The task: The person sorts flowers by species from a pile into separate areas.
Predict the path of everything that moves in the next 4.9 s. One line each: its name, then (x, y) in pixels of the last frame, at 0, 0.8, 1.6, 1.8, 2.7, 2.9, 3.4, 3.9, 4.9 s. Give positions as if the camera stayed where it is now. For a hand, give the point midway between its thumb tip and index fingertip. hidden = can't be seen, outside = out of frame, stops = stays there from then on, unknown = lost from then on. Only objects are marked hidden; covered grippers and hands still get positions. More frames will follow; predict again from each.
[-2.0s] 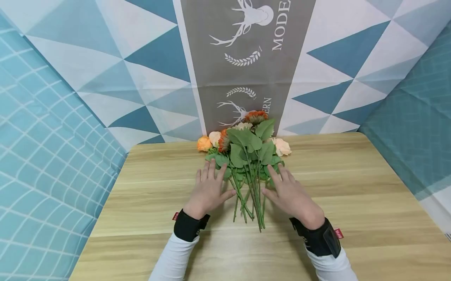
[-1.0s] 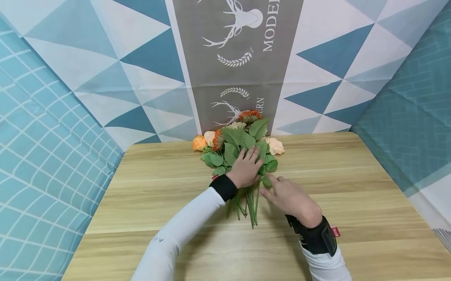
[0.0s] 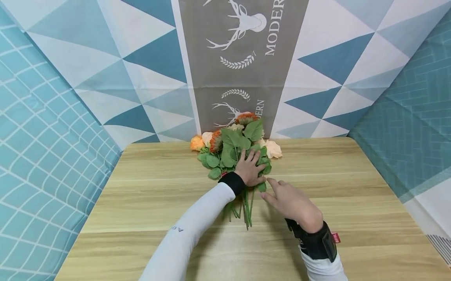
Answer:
bunch of artificial flowers: (235, 152) hidden hidden (178, 157) (153, 158) stops
cream sunflower: (235, 141) hidden hidden (173, 145) (145, 147) (140, 147) (140, 147) (142, 148) (142, 151)
orange sunflower: (252, 133) hidden hidden (187, 136) (161, 137) (158, 136) (159, 136) (162, 140) (162, 140)
orange sunflower: (226, 154) hidden hidden (164, 162) (139, 164) (136, 164) (135, 163) (140, 163) (140, 163)

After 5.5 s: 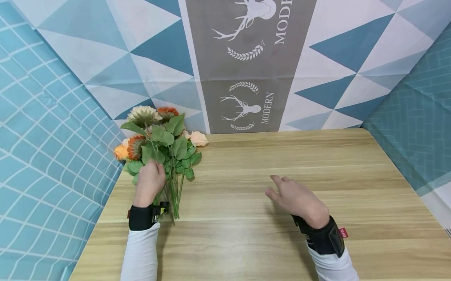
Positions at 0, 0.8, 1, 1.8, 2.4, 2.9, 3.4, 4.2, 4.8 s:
cream sunflower: (154, 144) (182, 131) (206, 134) (278, 135) (330, 159) (339, 162) (339, 162) (333, 159) (333, 159)
orange sunflower: (175, 132) (175, 132) (175, 132) (175, 132) (175, 132) (173, 140) (172, 140) (211, 141) (247, 143)
left hand: (154, 169) (186, 162) (212, 173) (209, 173) (169, 171) (169, 178) (168, 181) unknown
right hand: (266, 184) (254, 181) (243, 185) (287, 175) (337, 193) (346, 195) (348, 194) (288, 172) (240, 186)

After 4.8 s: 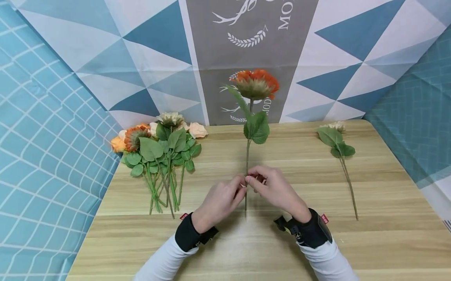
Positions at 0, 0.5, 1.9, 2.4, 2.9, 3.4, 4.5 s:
orange sunflower: (249, 136) (278, 128) (316, 151) stops
cream sunflower: (170, 146) (170, 146) (170, 146) (169, 146) (169, 142) (198, 123) (248, 138)
left hand: (242, 187) (230, 175) (183, 164) (160, 172) (160, 170) (181, 157) (236, 182)
right hand: (241, 180) (281, 165) (322, 166) (312, 165) (308, 166) (295, 166) (233, 194)

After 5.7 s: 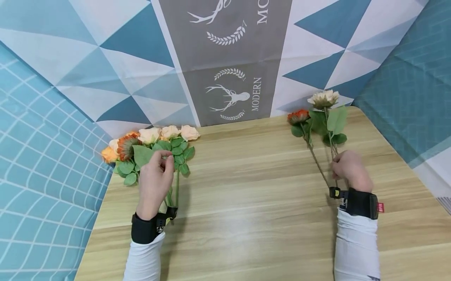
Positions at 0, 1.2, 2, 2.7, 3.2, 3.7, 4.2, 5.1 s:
orange sunflower: (142, 157) (141, 161) (138, 154) (179, 135) (214, 146) (301, 116) (332, 137) (333, 138)
left hand: (164, 158) (147, 183) (145, 170) (194, 166) (225, 182) (221, 177) (222, 180) (210, 176)
right hand: (332, 168) (328, 160) (315, 156) (241, 178) (225, 189) (301, 153) (334, 168) (335, 163)

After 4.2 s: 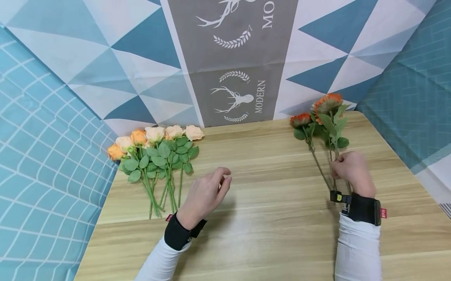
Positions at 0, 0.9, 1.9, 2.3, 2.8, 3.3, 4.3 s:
pale peach rose: (171, 156) (171, 156) (170, 156) (170, 156) (170, 146) (218, 125) (263, 146)
left hand: (226, 178) (214, 174) (163, 183) (161, 184) (164, 173) (213, 173) (195, 165)
right hand: (335, 170) (336, 165) (331, 170) (333, 167) (318, 155) (238, 176) (265, 176)

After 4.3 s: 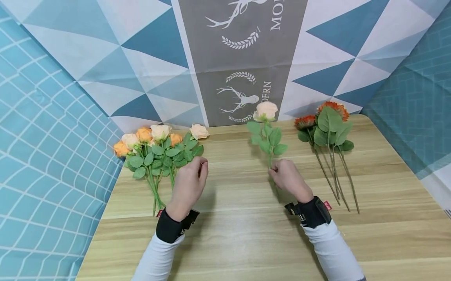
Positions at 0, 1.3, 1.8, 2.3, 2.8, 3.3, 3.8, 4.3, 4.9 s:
pale peach rose: (268, 146) (266, 156) stops
pale peach rose: (166, 155) (166, 155) (165, 155) (162, 155) (167, 139) (218, 133) (239, 141) (249, 152) (253, 157)
left hand: (201, 163) (175, 186) (166, 183) (160, 180) (164, 167) (221, 173) (232, 177) (217, 166) (207, 163)
right hand: (269, 176) (267, 180) (270, 175) (267, 169) (255, 175) (231, 185) (241, 192) (253, 191) (257, 189)

